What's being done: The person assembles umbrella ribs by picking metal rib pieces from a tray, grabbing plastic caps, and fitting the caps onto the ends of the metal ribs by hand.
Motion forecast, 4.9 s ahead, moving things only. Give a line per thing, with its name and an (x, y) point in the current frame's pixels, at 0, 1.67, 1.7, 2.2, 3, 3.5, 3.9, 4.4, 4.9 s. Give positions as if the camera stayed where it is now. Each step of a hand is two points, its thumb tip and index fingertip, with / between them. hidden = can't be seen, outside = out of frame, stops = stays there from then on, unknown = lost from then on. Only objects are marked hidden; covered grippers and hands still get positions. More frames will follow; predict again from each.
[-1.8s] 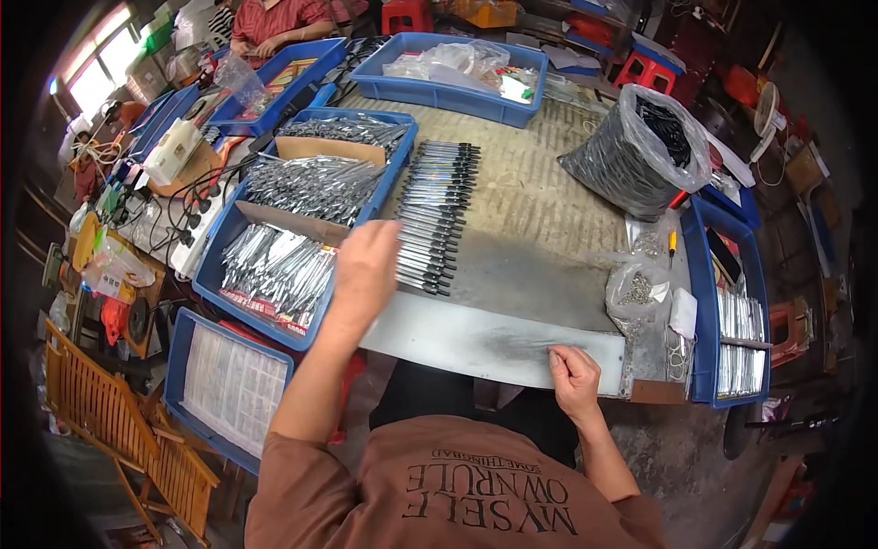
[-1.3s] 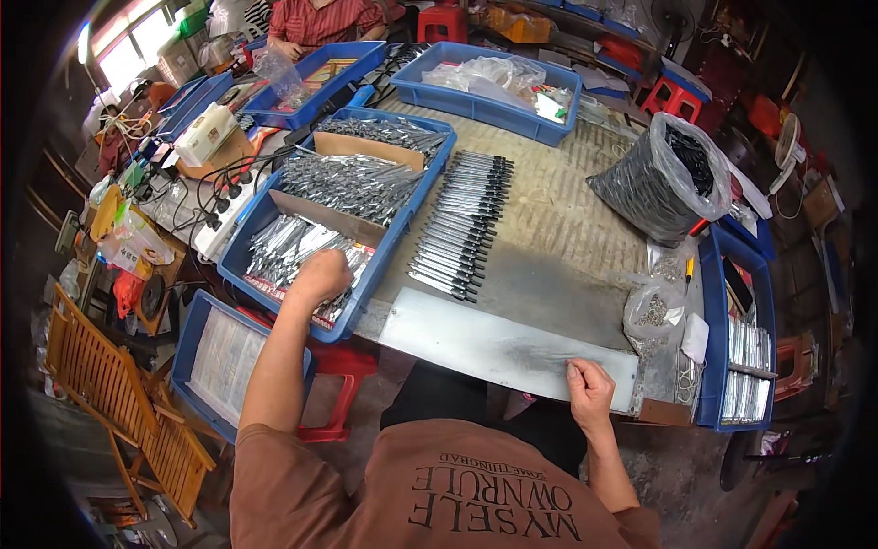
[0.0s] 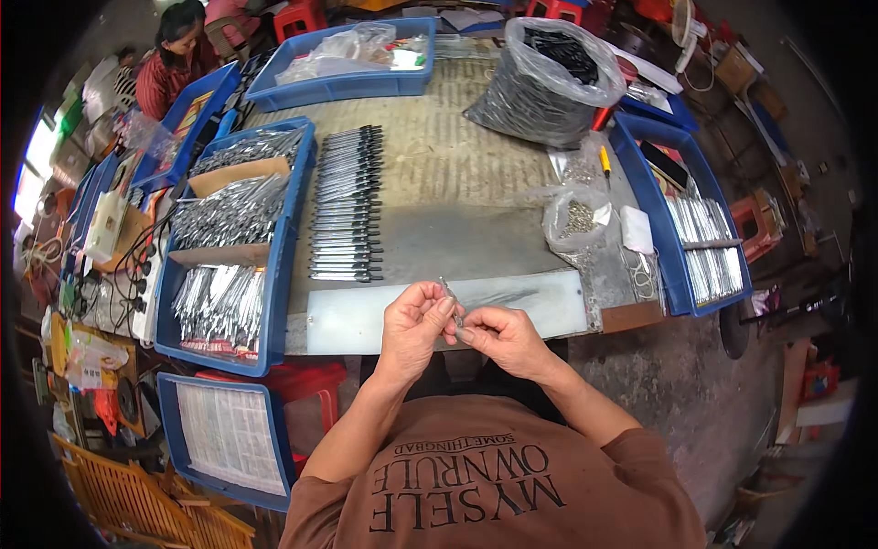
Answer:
silver metal rib piece: (451, 306) (428, 313) (430, 315) (501, 310) (495, 314) (496, 316) (495, 318) (490, 334) (500, 318)
silver metal rib piece: hidden hidden hidden (531, 301) (501, 315) (501, 317) (501, 318) (494, 337) (502, 321)
left hand: (449, 297)/(448, 297) (425, 304)/(426, 302) (427, 303)/(429, 302) (504, 300)/(508, 299) (497, 308)/(503, 304) (498, 310)/(502, 307) (500, 312)/(504, 311) (499, 319)/(497, 326) (505, 331)/(508, 326)
right hand: (463, 331)/(461, 332) (679, 214)/(679, 214) (676, 211)/(676, 212) (535, 316)/(535, 312) (506, 329)/(504, 329) (504, 328)/(502, 329) (501, 330)/(503, 332) (521, 309)/(521, 307) (509, 309)/(514, 312)

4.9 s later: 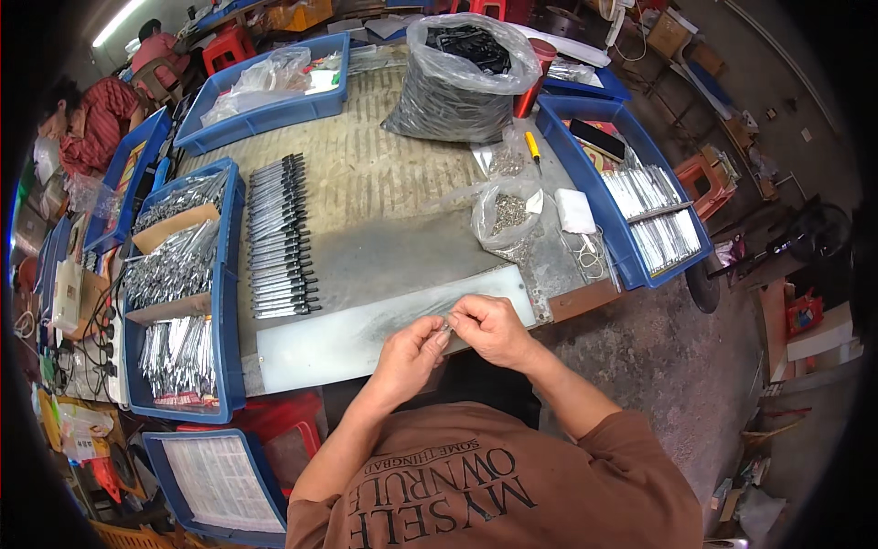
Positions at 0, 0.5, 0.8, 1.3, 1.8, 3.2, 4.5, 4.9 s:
silver metal rib piece: (444, 327) (426, 312) (424, 316) (426, 317) (426, 316) (431, 329) (433, 337) (431, 343)
silver metal rib piece: (447, 329) (429, 316) (427, 321) (427, 322) (427, 320) (435, 333) (435, 341) (433, 346)
black plastic cap: hidden hidden hidden hidden hidden (467, 298) (452, 328) (443, 338)
left hand: (452, 338)/(455, 333) (422, 320)/(419, 317) (421, 324)/(414, 321) (424, 326)/(414, 325) (423, 323)/(415, 322) (429, 336)/(424, 328) (430, 345)/(420, 342) (431, 347)/(426, 337)
right hand: (451, 317)/(457, 318) (459, 262)/(464, 264) (506, 65)/(505, 62) (490, 71)/(490, 66) (491, 59)/(494, 59) (472, 276)/(469, 286) (468, 318)/(459, 311) (458, 330)/(449, 324)

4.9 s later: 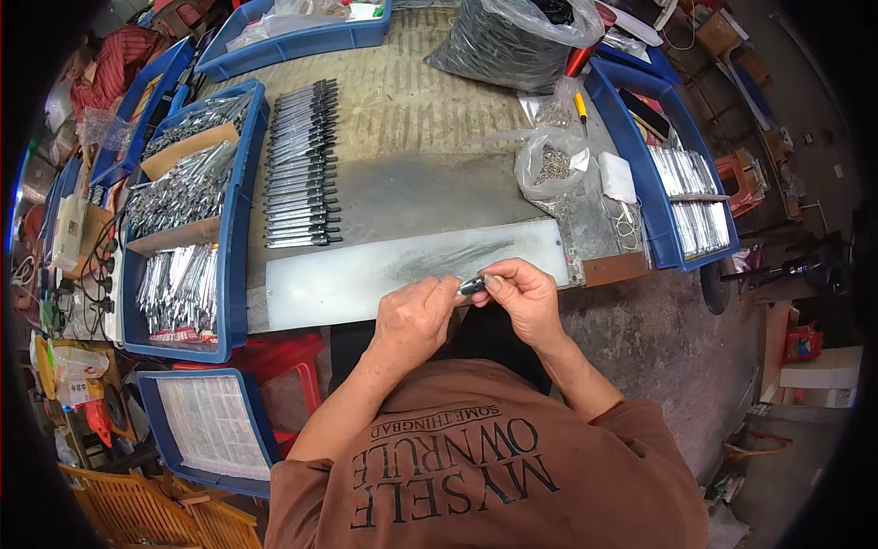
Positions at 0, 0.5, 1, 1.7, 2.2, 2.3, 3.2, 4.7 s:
black plastic cap: (472, 285) (473, 296) (477, 297) (480, 294) (482, 289) (483, 289) (468, 267) (474, 268)
left hand: (457, 294)/(454, 283) (460, 302)/(460, 289) (467, 306)/(460, 291) (468, 304)/(462, 291) (472, 298)/(465, 283) (471, 299)/(464, 284) (455, 276)/(452, 267) (461, 277)/(453, 271)
right hand: (489, 280)/(480, 271) (486, 290)/(479, 284) (482, 304)/(479, 284) (487, 300)/(484, 282) (488, 295)/(487, 274) (488, 295)/(487, 274) (566, 176)/(563, 166) (500, 246)/(506, 245)

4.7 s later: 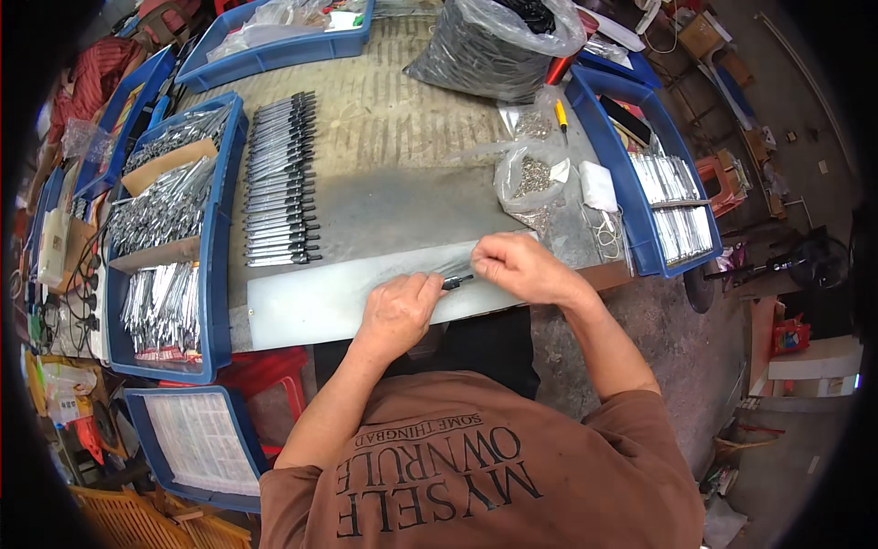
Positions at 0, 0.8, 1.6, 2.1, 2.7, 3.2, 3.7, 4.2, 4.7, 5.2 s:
right hand: (480, 262)/(486, 260) (461, 277)/(472, 275) (457, 277)/(469, 273) (458, 273)/(471, 268) (535, 181)/(534, 178) (530, 184)/(533, 184) (529, 190)/(530, 193) (464, 281)/(471, 278) (462, 284)/(469, 277) (464, 280)/(465, 265)

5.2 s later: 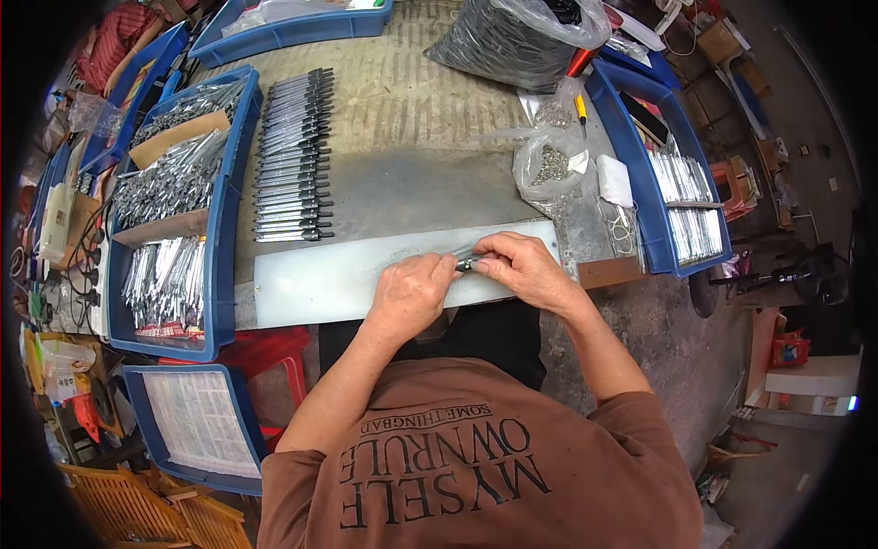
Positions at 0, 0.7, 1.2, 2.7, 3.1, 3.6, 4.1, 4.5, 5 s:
black plastic cap: (465, 264) (461, 270) (464, 270) (452, 261) (328, 170) (317, 144) (321, 142) hidden hidden
left hand: (456, 274)/(447, 267) (453, 280)/(448, 271) (452, 278)/(447, 271) (442, 272)/(434, 264) (323, 187)/(320, 172) (299, 153)/(305, 143) (304, 154)/(312, 140) (279, 183)/(279, 161) (214, 285)/(204, 283)
right hand: (479, 265)/(480, 249) (464, 263)/(459, 262) (468, 258)/(462, 260) (462, 263)/(465, 249) (467, 261)/(465, 236) (468, 262)/(465, 243) unknown

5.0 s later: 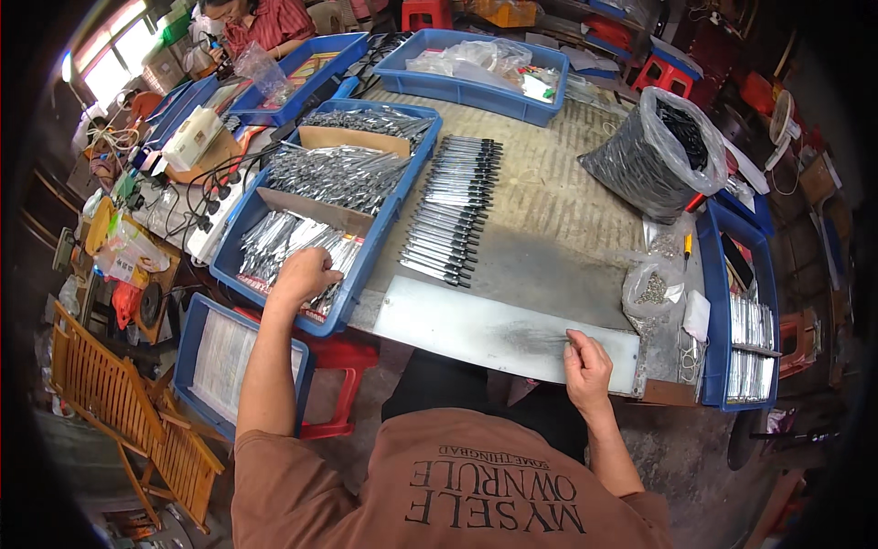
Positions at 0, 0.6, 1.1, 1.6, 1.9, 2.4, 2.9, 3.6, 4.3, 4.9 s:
silver metal rib piece: hidden hidden (541, 351) (543, 367) (521, 363) (511, 364) (509, 362) (552, 352) (550, 357) (543, 357)
silver metal rib piece: hidden hidden hidden hidden hidden hidden (742, 297) (572, 353) (554, 356) (549, 359)
left hand: (336, 276)/(325, 270) (332, 263)/(328, 263) (513, 364)/(512, 355) (538, 379)/(538, 376) (521, 372)/(521, 368) (515, 369)/(516, 362) (517, 360)/(516, 357) (557, 344)/(560, 344) (553, 347)/(553, 350) (549, 346)/(554, 348)
right hand: (569, 347)/(571, 331) (570, 344)/(571, 332) (567, 347)/(560, 337) (553, 359)/(550, 352) (666, 325)/(669, 312) (736, 322)/(734, 318) (740, 310)/(740, 310) (570, 366)/(571, 366) (549, 368)/(552, 367) (549, 369)/(551, 362)

